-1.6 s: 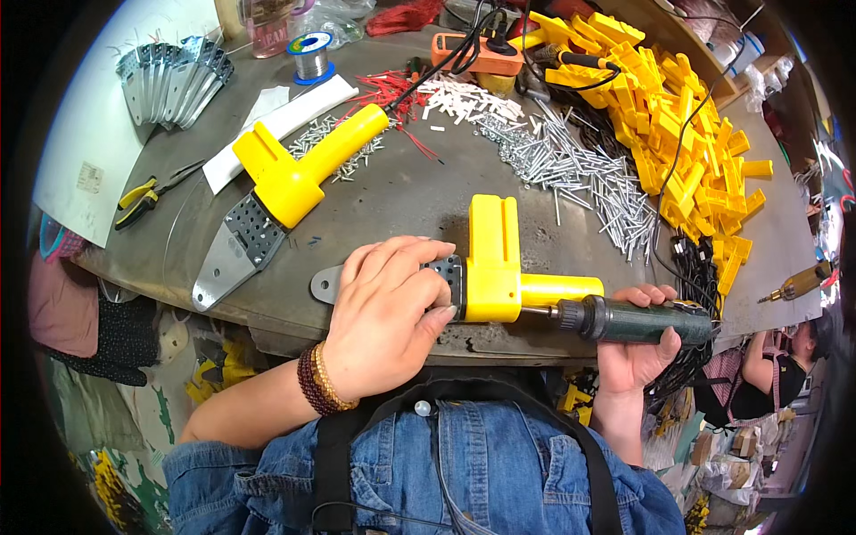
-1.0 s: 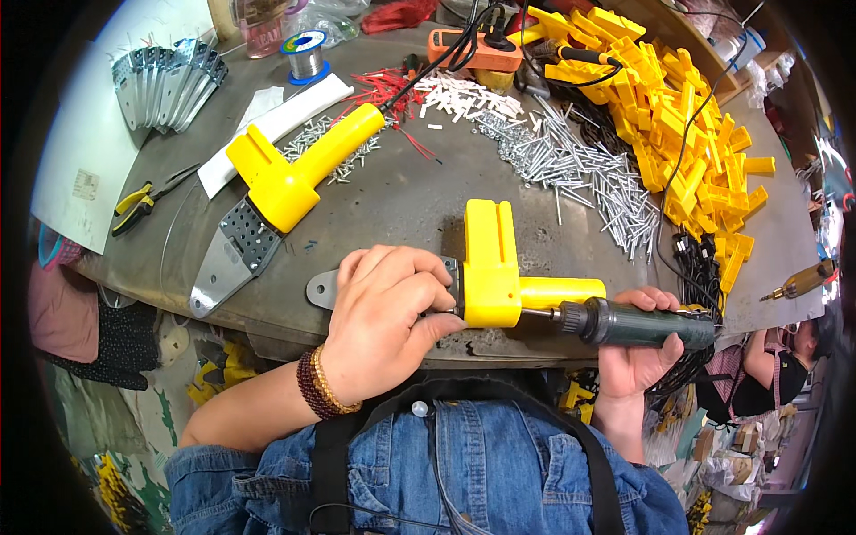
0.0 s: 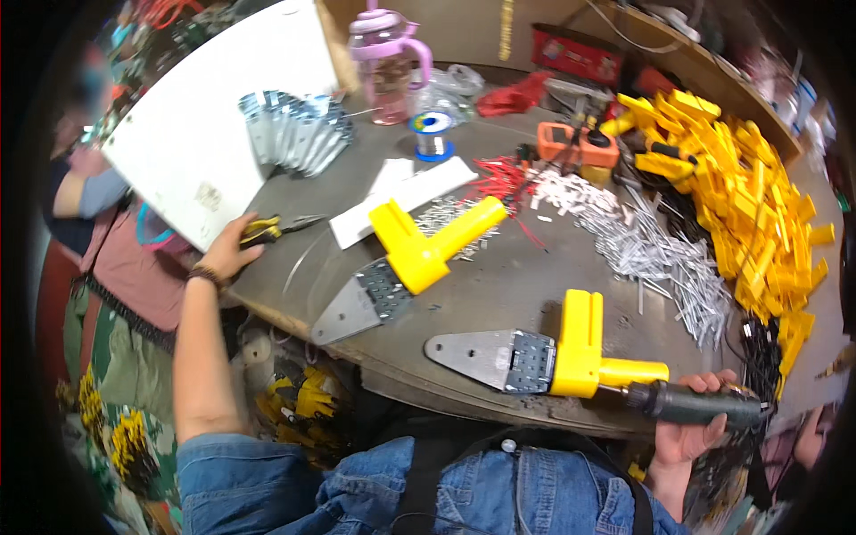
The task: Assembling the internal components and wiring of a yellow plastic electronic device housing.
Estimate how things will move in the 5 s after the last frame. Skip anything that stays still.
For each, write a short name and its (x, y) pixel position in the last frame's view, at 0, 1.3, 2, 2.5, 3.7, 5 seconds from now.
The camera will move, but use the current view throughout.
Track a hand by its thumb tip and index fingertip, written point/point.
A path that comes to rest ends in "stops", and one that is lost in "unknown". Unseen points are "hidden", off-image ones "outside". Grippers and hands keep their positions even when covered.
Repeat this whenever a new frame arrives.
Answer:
dark green electric screwdriver: (689, 405) (681, 402) (677, 405) (682, 417) (698, 358) (698, 356)
yellow and black pliers: (274, 229) (539, 311) (576, 292) (314, 221) (280, 228) (280, 228)
left hand: (258, 251)/(254, 215) (496, 232)/(541, 226) (602, 295)/(597, 201) (285, 173)/(252, 146) (554, 359)/(566, 289) (534, 345)/(535, 341)
right hand: (719, 426)/(732, 371) (720, 420)/(726, 371) (715, 422)/(722, 375) (705, 464)/(731, 391) (737, 371)/(736, 324) (733, 364)/(732, 326)

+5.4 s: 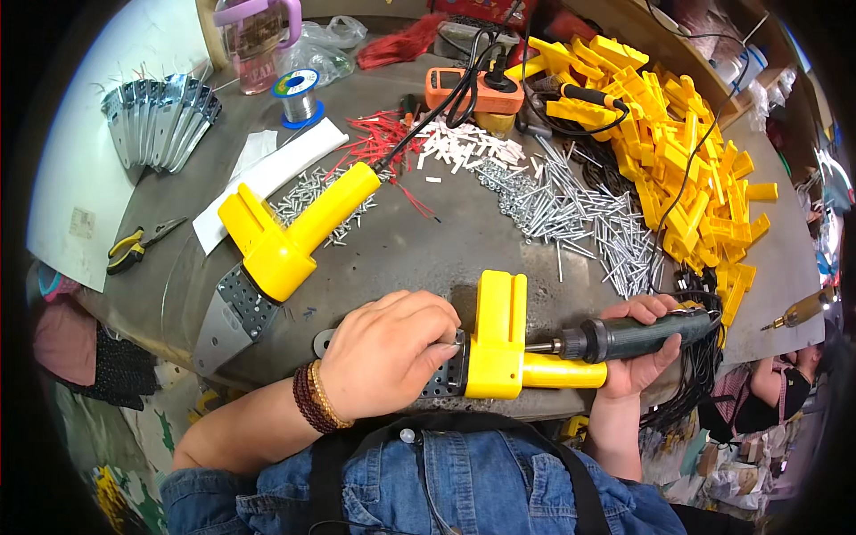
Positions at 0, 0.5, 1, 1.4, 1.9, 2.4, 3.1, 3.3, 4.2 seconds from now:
yellow housing half with metal plate: (488, 362) (486, 364) (484, 362) (482, 362) (482, 365) (475, 333) (484, 320) stops
dark green electric screwdriver: (637, 334) (639, 336) (634, 337) (634, 336) (636, 338) (688, 391) (672, 317) stops
assembled yellow device with cord: (277, 262) (277, 262) (277, 262) (277, 262) (277, 262) (277, 262) (301, 237) (256, 265) (263, 479)
left hand: (443, 353)/(440, 342) (449, 348)/(461, 270) (441, 346)/(455, 287) (440, 345)/(445, 330) (435, 350)/(448, 338) (414, 366)/(425, 368) (474, 61)/(457, 67) outside (269, 489)/(247, 467)
right hand: (679, 345)/(676, 306) (679, 351)/(680, 301) (676, 352)/(677, 302) (673, 352)/(677, 303) (674, 354)/(677, 311) (743, 423)/(753, 371) (635, 327)/(647, 316) (635, 324)/(642, 315) (621, 318)/(623, 305)

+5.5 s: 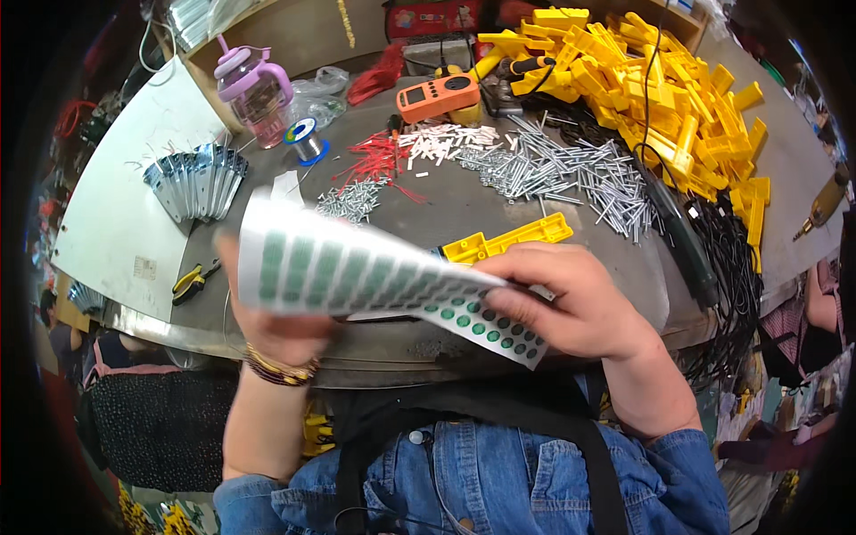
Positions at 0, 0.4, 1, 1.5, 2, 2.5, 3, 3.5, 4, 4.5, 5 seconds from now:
yellow housing half with metal plate: (464, 251) (464, 251) (464, 251) (464, 251) (460, 271) (461, 278) stops
sheet of green round stickers: (388, 284) (391, 328) (394, 341) (257, 201) stops
black power cord with plug: hidden hidden hidden hidden hidden (727, 248) (690, 243) (613, 262) (606, 286) (629, 290) (628, 290)
left hand: (229, 243)/(302, 216) (441, 322)/(448, 306) (443, 332)/(432, 311) (401, 289)/(378, 236) (425, 313)/(421, 245) (381, 347)/(389, 289) (573, 388)/(591, 275) (529, 311)/(521, 306) (495, 333)/(518, 322) (447, 241)/(443, 244) (429, 171)/(415, 166)
right hand: (485, 319)/(466, 285) (492, 338)/(485, 314) (502, 351)/(493, 342) (531, 350)/(526, 345) (527, 331)/(533, 317) (726, 229)/(724, 239) (686, 163)/(619, 121) (721, 236)/(729, 243) (637, 191)/(646, 164) (602, 394)/(591, 372) (584, 351)/(580, 347)

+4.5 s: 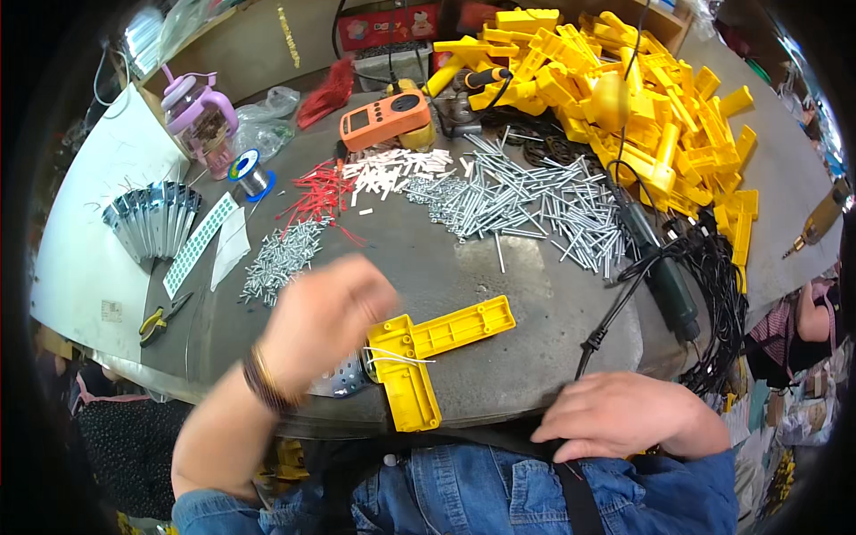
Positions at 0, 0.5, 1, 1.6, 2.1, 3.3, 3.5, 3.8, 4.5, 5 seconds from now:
black power cord with plug: (593, 342) (591, 344) (599, 340) (602, 340) (608, 342) (613, 365) (618, 365) (624, 366) (629, 369) (635, 370)
small white insulating sleeves: hidden hidden hidden (338, 133) (478, 374) (462, 406) (467, 407) (467, 403) (463, 406) (476, 405)
left hand: (381, 300)/(378, 302) (373, 204)/(358, 199) (381, 183)/(382, 175) (339, 143)/(342, 141) (464, 392)/(472, 365) (455, 412)/(458, 392) (455, 415)/(456, 398) (454, 412)/(459, 397) (462, 416)/(462, 398) (464, 414)/(470, 399)
right hand: (558, 457)/(548, 432) (538, 416)/(535, 408) (527, 388)/(508, 388) (512, 386)/(494, 381) (503, 383)/(502, 368) (525, 420)/(527, 411) (528, 420)/(534, 419) (532, 425)/(541, 427) (536, 424)/(546, 422) (541, 430)/(545, 423)

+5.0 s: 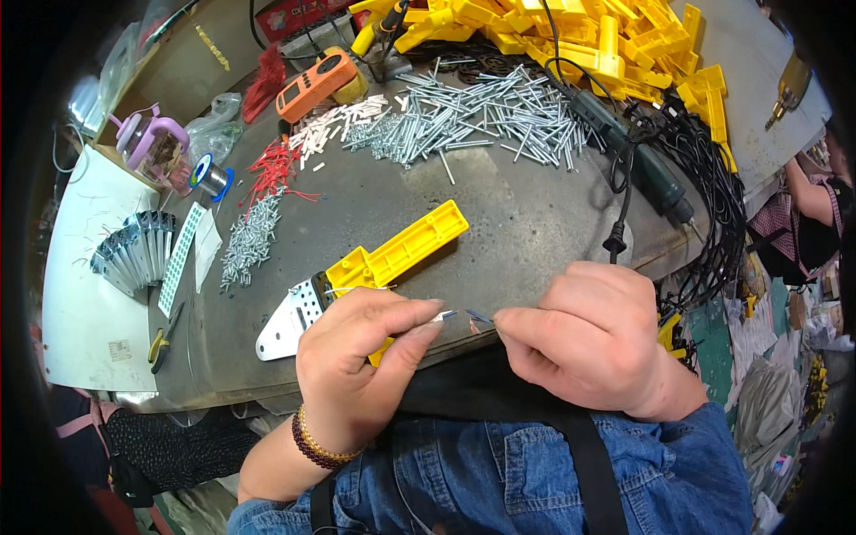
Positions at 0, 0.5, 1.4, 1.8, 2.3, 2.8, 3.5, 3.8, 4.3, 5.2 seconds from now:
black power cord with plug: (614, 242) (617, 241) (594, 247) (597, 248) (574, 243) (591, 238) (560, 242) (564, 246) (543, 261) (551, 198)
small white insulating sleeves: (441, 316) (437, 317) (432, 335) (435, 337) (479, 355) (495, 313) (498, 320) hidden hidden hidden
indicator light with red wire: hidden hidden hidden hidden hidden hidden (427, 337) (378, 304) hidden hidden
left hand: (432, 329)/(430, 308) (430, 329)/(429, 309) (435, 338)/(445, 325) (445, 344)/(451, 330) (467, 363)/(467, 350) (447, 343)/(431, 305) (430, 335)/(426, 324) (370, 311)/(372, 302) (420, 340)/(410, 339) (376, 249)/(369, 222)
right hand: (524, 335)/(520, 322) (528, 337)/(519, 319) (508, 342)/(513, 333) (507, 339)/(514, 333) (493, 376)/(488, 329) (502, 346)/(475, 289) (492, 339)/(494, 329) (473, 333)/(477, 329) (459, 346)/(461, 338) (440, 276)/(428, 252)

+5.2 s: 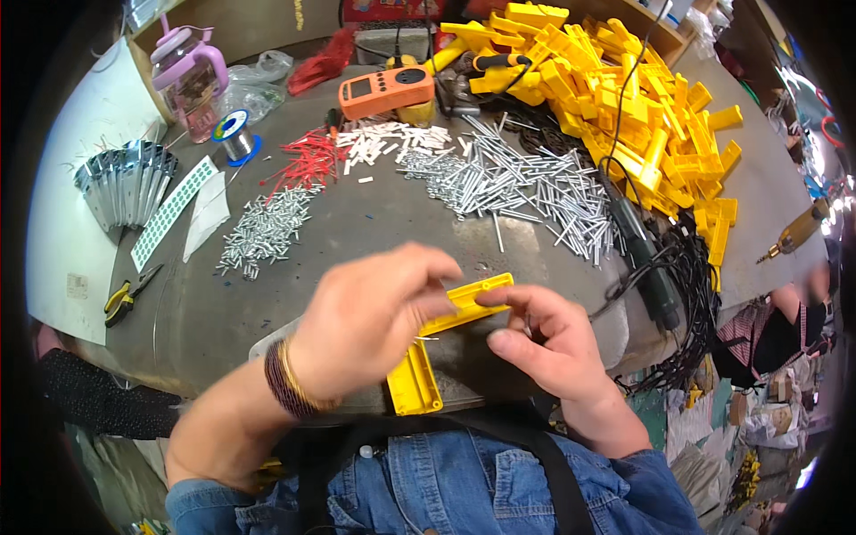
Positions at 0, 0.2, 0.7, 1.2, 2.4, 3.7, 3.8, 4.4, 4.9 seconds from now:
yellow housing half with metal plate: (407, 350) (407, 350) (406, 335) (438, 369) (435, 364) (425, 357) (426, 357) (425, 357) (391, 349)
black power cord with plug: (605, 305) (608, 305) (585, 324) (591, 347) (578, 341) (587, 337) (583, 337) (571, 337) (550, 313)
indicator light with red wire: hidden (482, 326) (467, 290) (466, 315) hidden hidden hidden hidden (497, 421)
left hand: (441, 303)/(446, 276) (460, 331)/(465, 299) (404, 355)/(400, 331) (439, 393)/(437, 380) (444, 383)/(437, 382) (444, 388)/(447, 384) (444, 389)/(447, 385) (447, 395)/(446, 391) (420, 388)/(420, 385)
right hand: (490, 342)/(480, 316) (493, 336)/(487, 315) (494, 342)/(494, 347) (501, 371)/(503, 364) (469, 412)/(482, 391) (493, 395)/(493, 389) (491, 393)/(492, 386) (484, 381)/(476, 373) (461, 388)/(454, 382)

